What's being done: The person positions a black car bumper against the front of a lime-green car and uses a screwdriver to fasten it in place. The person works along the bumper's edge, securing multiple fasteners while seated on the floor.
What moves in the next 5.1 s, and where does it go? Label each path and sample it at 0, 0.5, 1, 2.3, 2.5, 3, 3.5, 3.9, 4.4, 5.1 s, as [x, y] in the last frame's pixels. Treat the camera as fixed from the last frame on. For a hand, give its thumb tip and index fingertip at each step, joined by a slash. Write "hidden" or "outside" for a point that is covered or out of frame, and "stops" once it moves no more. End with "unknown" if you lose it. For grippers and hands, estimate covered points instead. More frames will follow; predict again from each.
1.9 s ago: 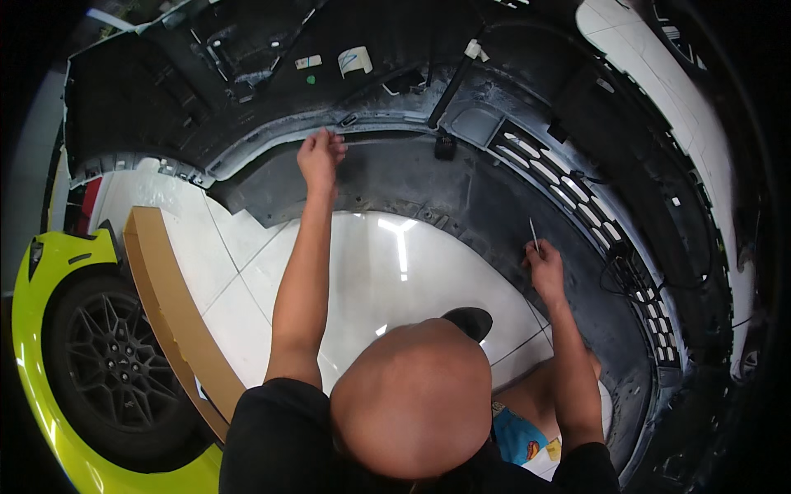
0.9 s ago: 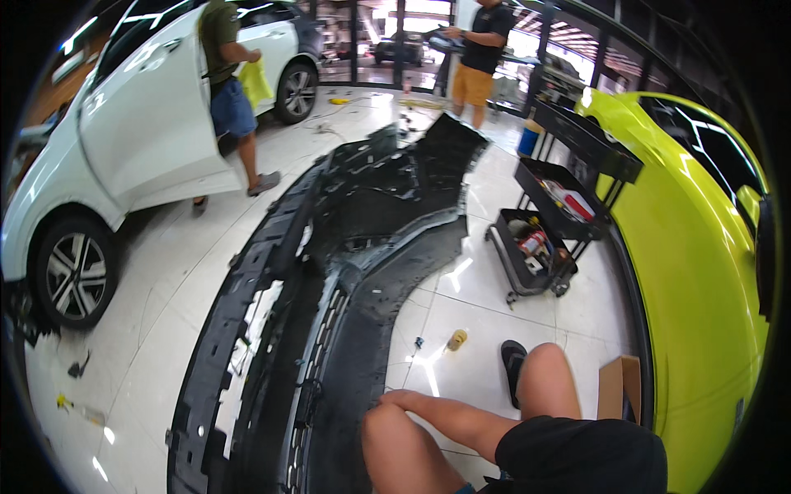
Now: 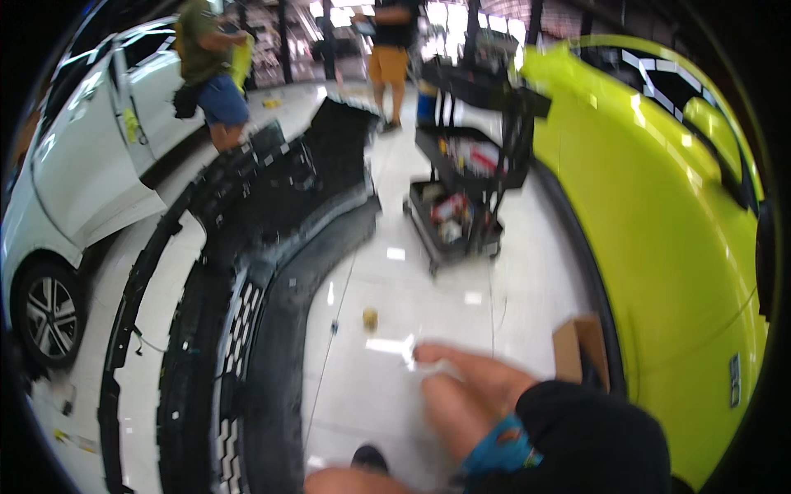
black car bumper: [222, 309] [222, 309] [222, 309] outside outside outside outside outside outside outside
thin metal screwdriver: [413, 358] [355, 399] [285, 440] outside outside outside outside outside outside outside
left hand: [312, 437]/[298, 431] outside unknown
right hand: [413, 362]/[413, 359] [364, 410]/[374, 406] [296, 451]/[302, 452] outside outside outside outside outside outside outside

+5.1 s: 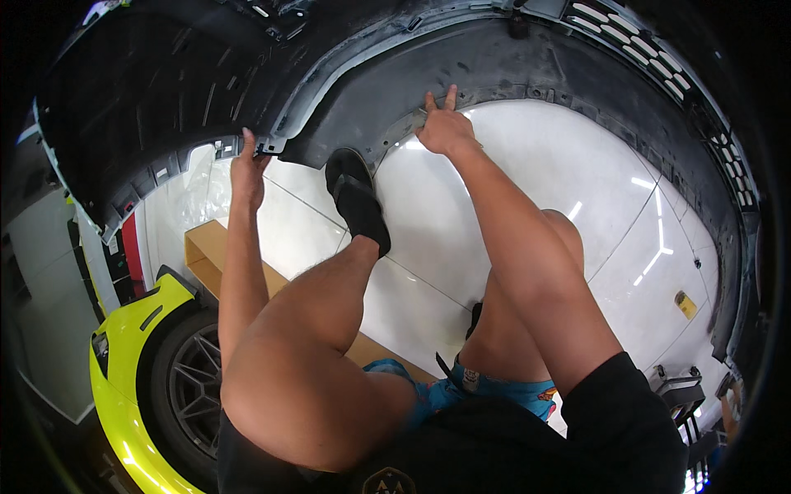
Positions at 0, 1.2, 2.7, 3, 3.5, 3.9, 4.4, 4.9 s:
black car bumper: [470, 37] [449, 52] [433, 55] [437, 47] [438, 47] [438, 52] [436, 52] [432, 55]
thin metal screwdriver: [426, 125] [300, 180] [294, 138] [291, 129] [295, 131] [320, 162] [305, 164] [308, 164]
left hand: [251, 130]/[263, 135] [260, 145]/[264, 149] [268, 143]/[263, 142] [268, 143]/[263, 144] [266, 143]/[263, 142] [253, 144]/[259, 149] [234, 145]/[248, 149] [235, 151]/[250, 159]
right hand: [421, 129]/[433, 92] [306, 185]/[304, 157] [296, 147]/[299, 149] [296, 140]/[303, 142] [298, 139]/[303, 140] [318, 165]/[325, 167] [288, 167]/[303, 175] [281, 167]/[298, 171]

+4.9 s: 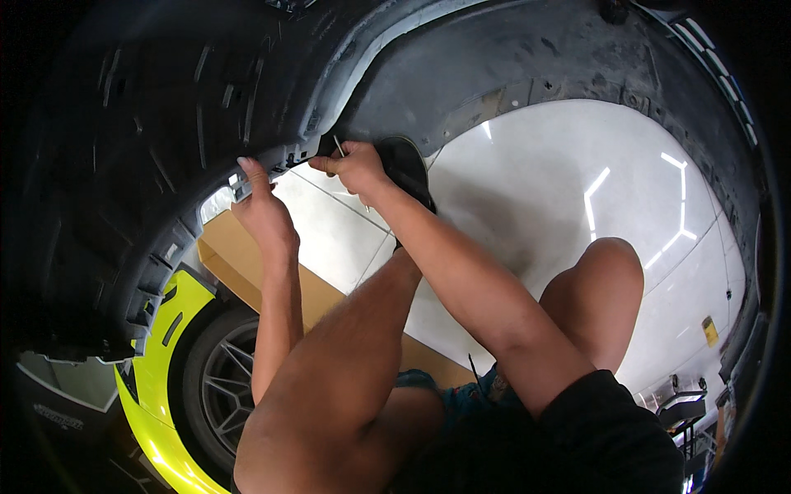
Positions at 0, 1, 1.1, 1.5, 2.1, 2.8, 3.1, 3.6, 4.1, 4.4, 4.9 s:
black car bumper: [525, 32] [533, 29] [534, 29] [529, 26] [522, 29] [529, 28] [524, 33] [533, 21] [541, 21] [536, 24] [529, 20]
thin metal screwdriver: [344, 156] [348, 152] [351, 151] [330, 131] [324, 129] [356, 146] [344, 147] [346, 148] [380, 73] [364, 57] [361, 58]
left hand: [245, 157]/[266, 161] [265, 164]/[277, 160] [265, 162]/[278, 157] [265, 161]/[277, 157] [268, 161]/[281, 157] [267, 162]/[286, 165] [264, 164]/[282, 166] [278, 163]/[279, 153] [294, 146]/[300, 146] [294, 146]/[311, 156] [296, 142]/[292, 138]
right hand: [309, 163]/[330, 165] [316, 162]/[337, 165] [329, 156]/[343, 161] [336, 142]/[332, 148] [324, 149]/[331, 144] [332, 154]/[349, 159] [322, 154]/[332, 158] [326, 153]/[332, 158] [383, 81]/[374, 90] [369, 66]/[363, 71] [371, 75]/[375, 72]

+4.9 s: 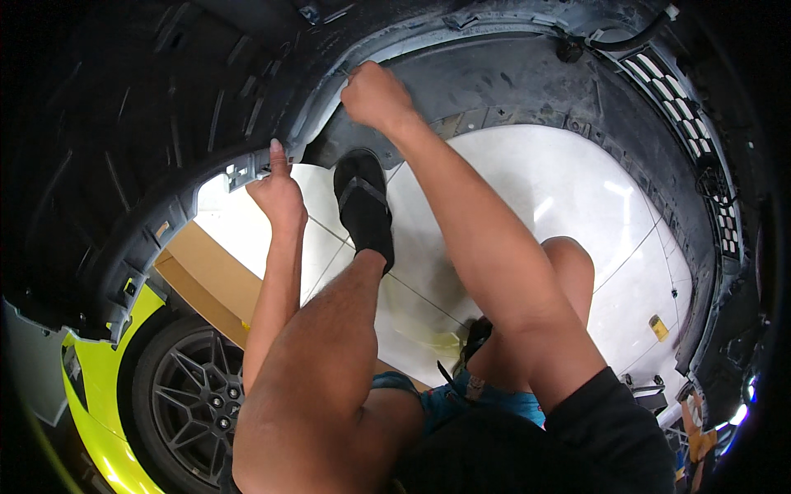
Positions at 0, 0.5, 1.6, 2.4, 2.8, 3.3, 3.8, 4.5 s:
black car bumper: [494, 57] [495, 52] [505, 53] [521, 51] [518, 54] [522, 54] [519, 60] [502, 62]
thin metal screwdriver: [347, 75] [356, 72] [334, 154] [434, 69] [422, 40] [424, 37] [429, 67] [421, 39]
left hand: [278, 143]/[273, 140] [279, 144]/[270, 138] [278, 147]/[261, 139] [281, 149]/[272, 134] [268, 151]/[274, 144] [270, 150]/[267, 139] [261, 151]/[270, 140] [256, 151]/[267, 136]
right hand: [354, 91]/[356, 90] [366, 90]/[373, 89] [325, 120]/[324, 126] [424, 78]/[422, 82] [428, 42]/[420, 39] [430, 43]/[424, 39] [436, 42]/[429, 29] [426, 33]/[408, 34]

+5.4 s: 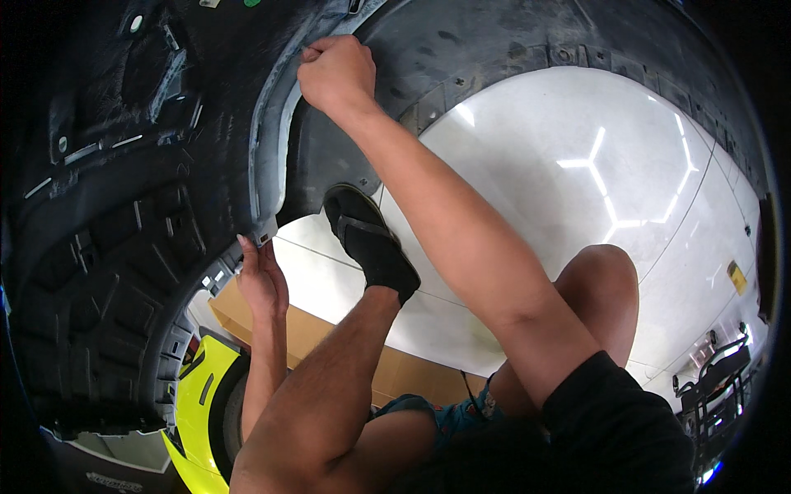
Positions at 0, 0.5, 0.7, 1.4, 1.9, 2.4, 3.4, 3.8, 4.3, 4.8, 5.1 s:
black car bumper: [426, 25] [433, 14] [434, 11] [433, 5] [421, 8] [433, 4] [441, 17] [440, 7] [440, 4] outside outside
thin metal screwdriver: [305, 52] [309, 52] [312, 49] [316, 49] [328, 45] [327, 47] [315, 49] [311, 48] [342, 82] [341, 39] [392, 47]
left hand: [237, 242]/[244, 221] [235, 240]/[245, 220] [235, 240]/[244, 220] [242, 243]/[249, 227] [242, 244]/[251, 229] [246, 244]/[251, 229] [252, 233]/[256, 220] [254, 233]/[255, 219] [258, 233]/[253, 219] [263, 225]/[256, 210] [265, 231]/[254, 216]
right hand: [309, 62]/[307, 57] [312, 63]/[310, 55] [311, 59]/[308, 50] [305, 54]/[307, 48] [306, 50]/[331, 62] [299, 53]/[317, 69] [313, 51]/[310, 50] [310, 59]/[309, 52] [308, 63]/[315, 64] [316, 51]/[333, 40] [374, 57]/[390, 42]

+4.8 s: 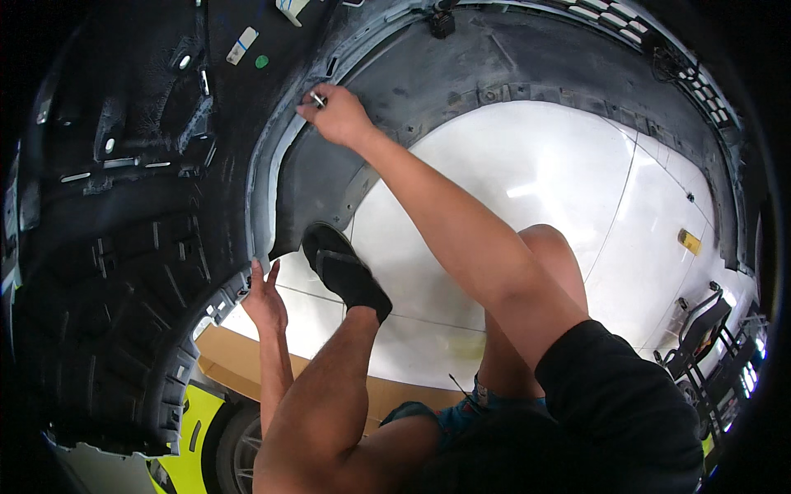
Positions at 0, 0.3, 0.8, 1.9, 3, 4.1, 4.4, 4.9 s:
black car bumper: [408, 43] [416, 22] outside outside outside [455, 9] stops
thin metal screwdriver: [319, 100] [358, 106] [512, 125] [542, 124] [557, 135] [396, 7] outside [393, 8]
left hand: [252, 265]/[244, 253] [256, 270]/[243, 258] [252, 264]/[240, 254] [245, 256]/[245, 247] [247, 266]/[252, 262] [245, 279]/[245, 272] stops
right hand: [299, 110]/[311, 100] [345, 115]/[356, 101] [447, 111]/[476, 77] [492, 122]/[516, 102] [502, 126]/[528, 99] [394, 18]/outside [406, 4]/outside [391, 18]/outside

